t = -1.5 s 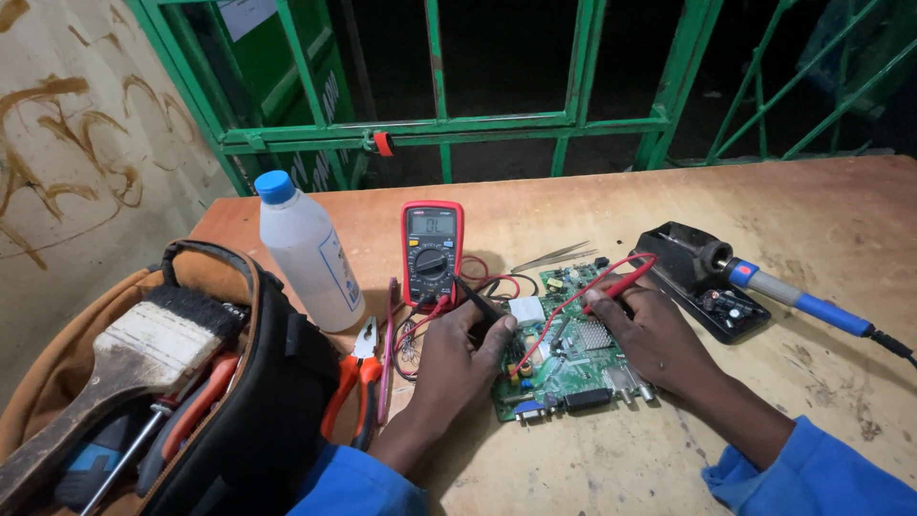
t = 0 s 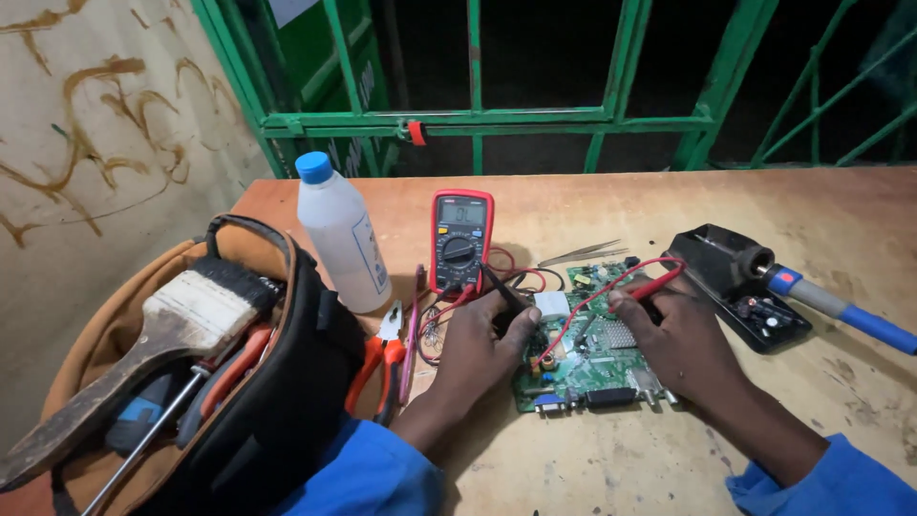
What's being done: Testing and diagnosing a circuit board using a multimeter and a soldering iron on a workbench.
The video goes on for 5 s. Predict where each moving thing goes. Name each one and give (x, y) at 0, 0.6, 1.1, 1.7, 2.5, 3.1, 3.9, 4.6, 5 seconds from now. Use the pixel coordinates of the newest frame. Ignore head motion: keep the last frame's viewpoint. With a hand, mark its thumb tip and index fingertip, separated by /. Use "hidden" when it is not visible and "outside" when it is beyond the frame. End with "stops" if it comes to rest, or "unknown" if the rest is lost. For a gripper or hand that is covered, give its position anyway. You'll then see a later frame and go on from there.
right hand: (617, 301)/(612, 300) (626, 306)/(619, 310) (625, 304)/(618, 309) (619, 288)/(622, 322) (620, 287)/(614, 308) (619, 295)/(614, 300) (616, 298)/(621, 297) (603, 303)/(602, 297) (606, 299)/(606, 294)

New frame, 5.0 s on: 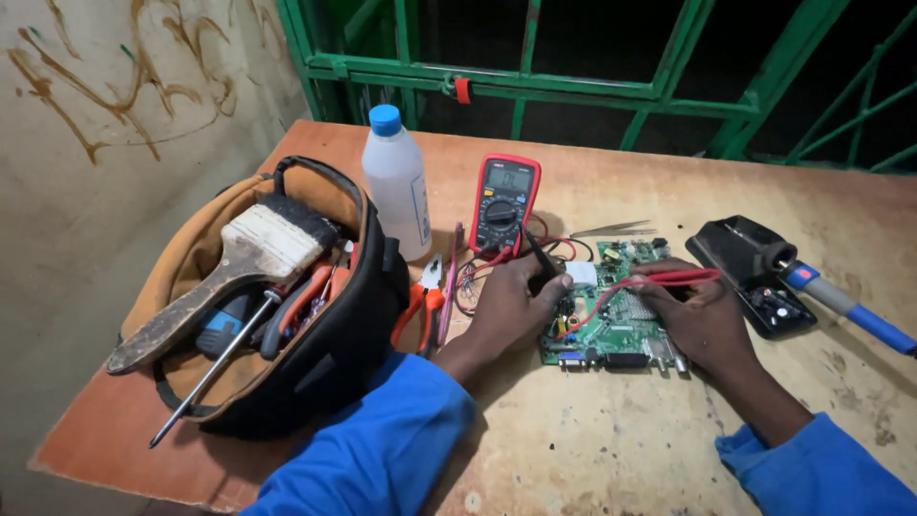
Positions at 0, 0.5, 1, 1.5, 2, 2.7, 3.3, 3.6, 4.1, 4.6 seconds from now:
red multimeter probe: (673, 275) (674, 282) (674, 281) (675, 279) (675, 279) (674, 279) (640, 305) (630, 309) (632, 302) (633, 302)
right hand: (632, 279)/(633, 274) (627, 290)/(627, 277) (623, 291)/(622, 278) (630, 288)/(626, 275) (629, 288)/(625, 274) (628, 287)/(626, 274) (608, 311)/(596, 301) (605, 315)/(594, 302) (601, 309)/(587, 295) (604, 311)/(588, 296)

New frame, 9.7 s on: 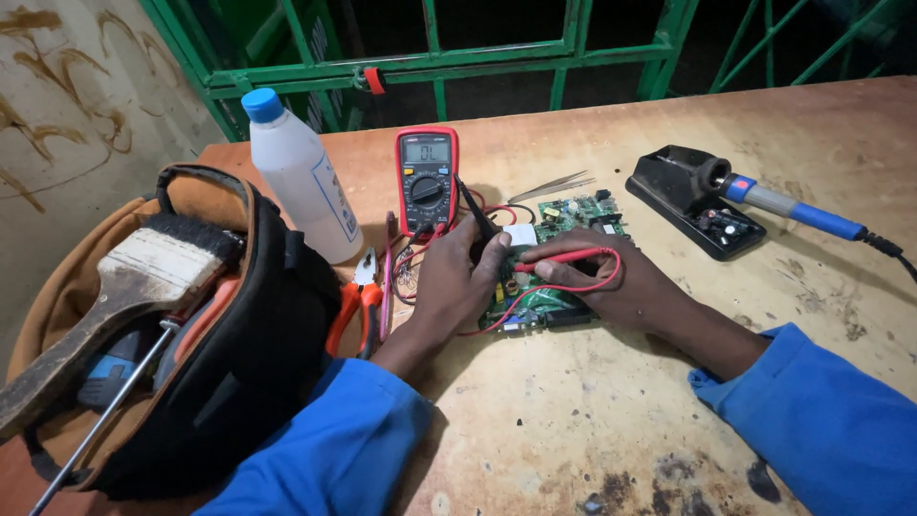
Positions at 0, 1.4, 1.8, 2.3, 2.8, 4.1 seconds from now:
red multimeter probe: (570, 257) (613, 211) stops
right hand: (541, 263)/(520, 254) (585, 212)/(568, 206) (587, 214)/(571, 205) (589, 211)/(570, 204) (585, 210)/(570, 203) (588, 220)/(572, 210)

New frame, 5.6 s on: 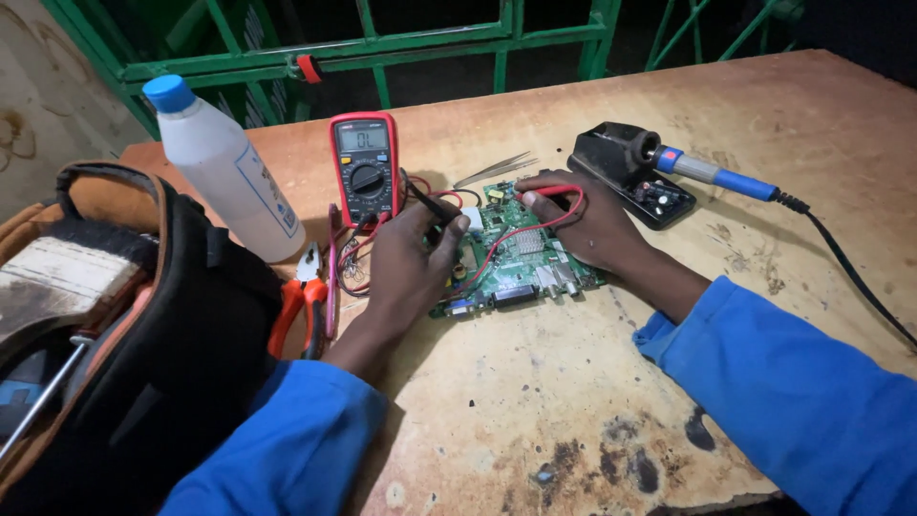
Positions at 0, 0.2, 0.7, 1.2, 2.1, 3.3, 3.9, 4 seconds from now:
black multimeter probe: (436, 208) (453, 203) (474, 190) stops
left hand: (466, 220)/(463, 216) (481, 215)/(478, 207) (500, 208)/(498, 196) (495, 210)/(496, 198) stops

